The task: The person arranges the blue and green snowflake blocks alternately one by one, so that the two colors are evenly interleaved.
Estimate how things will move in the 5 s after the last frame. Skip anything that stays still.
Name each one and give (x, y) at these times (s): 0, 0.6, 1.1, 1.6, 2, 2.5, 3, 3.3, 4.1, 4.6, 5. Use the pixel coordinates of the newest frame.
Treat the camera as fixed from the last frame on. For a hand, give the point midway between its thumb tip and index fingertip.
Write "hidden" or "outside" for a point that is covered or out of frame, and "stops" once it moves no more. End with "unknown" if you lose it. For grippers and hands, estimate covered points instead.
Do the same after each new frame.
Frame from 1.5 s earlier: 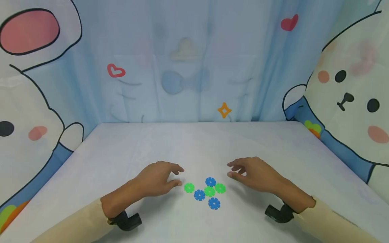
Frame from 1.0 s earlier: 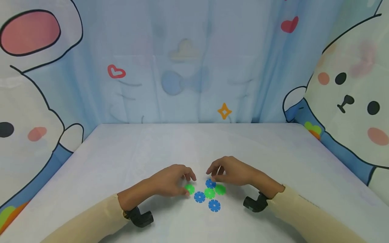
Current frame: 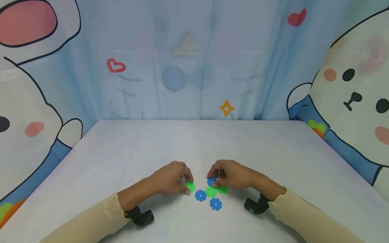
green snowflake block: (190, 187) (187, 186) (185, 185) (183, 182) (183, 180) (181, 177) (183, 177) (184, 176) (182, 147) (183, 154) (183, 156)
blue snowflake block: (212, 182) (213, 181) (213, 181) (213, 182) (213, 182) (213, 181) (213, 182) (211, 174) (194, 144) (192, 153) (192, 155)
left hand: (202, 186) (199, 186) (197, 183) (196, 182) (196, 181) (194, 178) (197, 178) (196, 174) (194, 146) (194, 154) (194, 154)
right hand: (221, 180) (222, 180) (221, 181) (222, 182) (223, 182) (223, 180) (223, 181) (222, 172) (205, 143) (203, 151) (203, 153)

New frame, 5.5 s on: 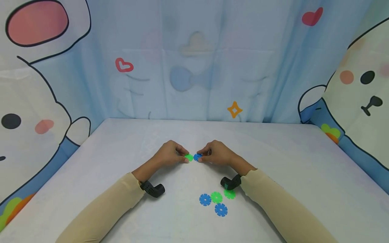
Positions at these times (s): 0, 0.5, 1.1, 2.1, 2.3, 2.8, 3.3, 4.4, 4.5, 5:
left hand: (200, 157) (199, 156) (199, 156) (211, 154) stops
right hand: (209, 156) (209, 156) (209, 155) (228, 183) (221, 191) (227, 194) stops

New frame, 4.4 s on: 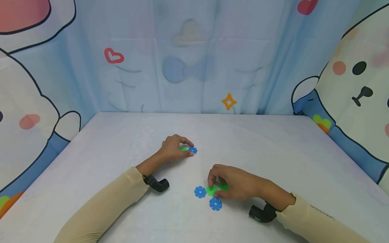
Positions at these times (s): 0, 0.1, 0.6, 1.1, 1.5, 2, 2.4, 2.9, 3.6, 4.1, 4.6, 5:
green snowflake block: (211, 191) (211, 190) (212, 191) (212, 191) (213, 191) (211, 169) (202, 144) (202, 146) (202, 149) stops
right hand: (222, 189) (221, 188) (222, 189) (221, 190) (222, 191) (220, 167) (212, 144) (211, 145) (211, 148) stops

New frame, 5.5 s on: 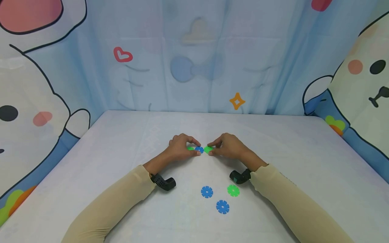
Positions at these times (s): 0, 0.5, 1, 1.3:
right hand: (219, 149) (219, 148) (227, 158) (231, 176)

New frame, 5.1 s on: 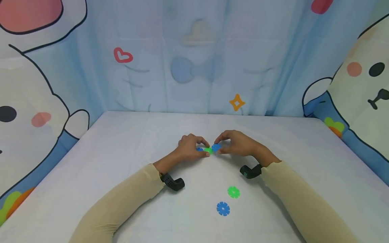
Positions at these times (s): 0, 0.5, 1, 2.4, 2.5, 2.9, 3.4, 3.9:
left hand: (219, 149) (219, 149) (219, 149) (219, 149) (219, 149) (219, 149) (221, 149) (228, 149)
right hand: (227, 147) (227, 149) (227, 150) (227, 150) (228, 150) (227, 149) (233, 163) (241, 188)

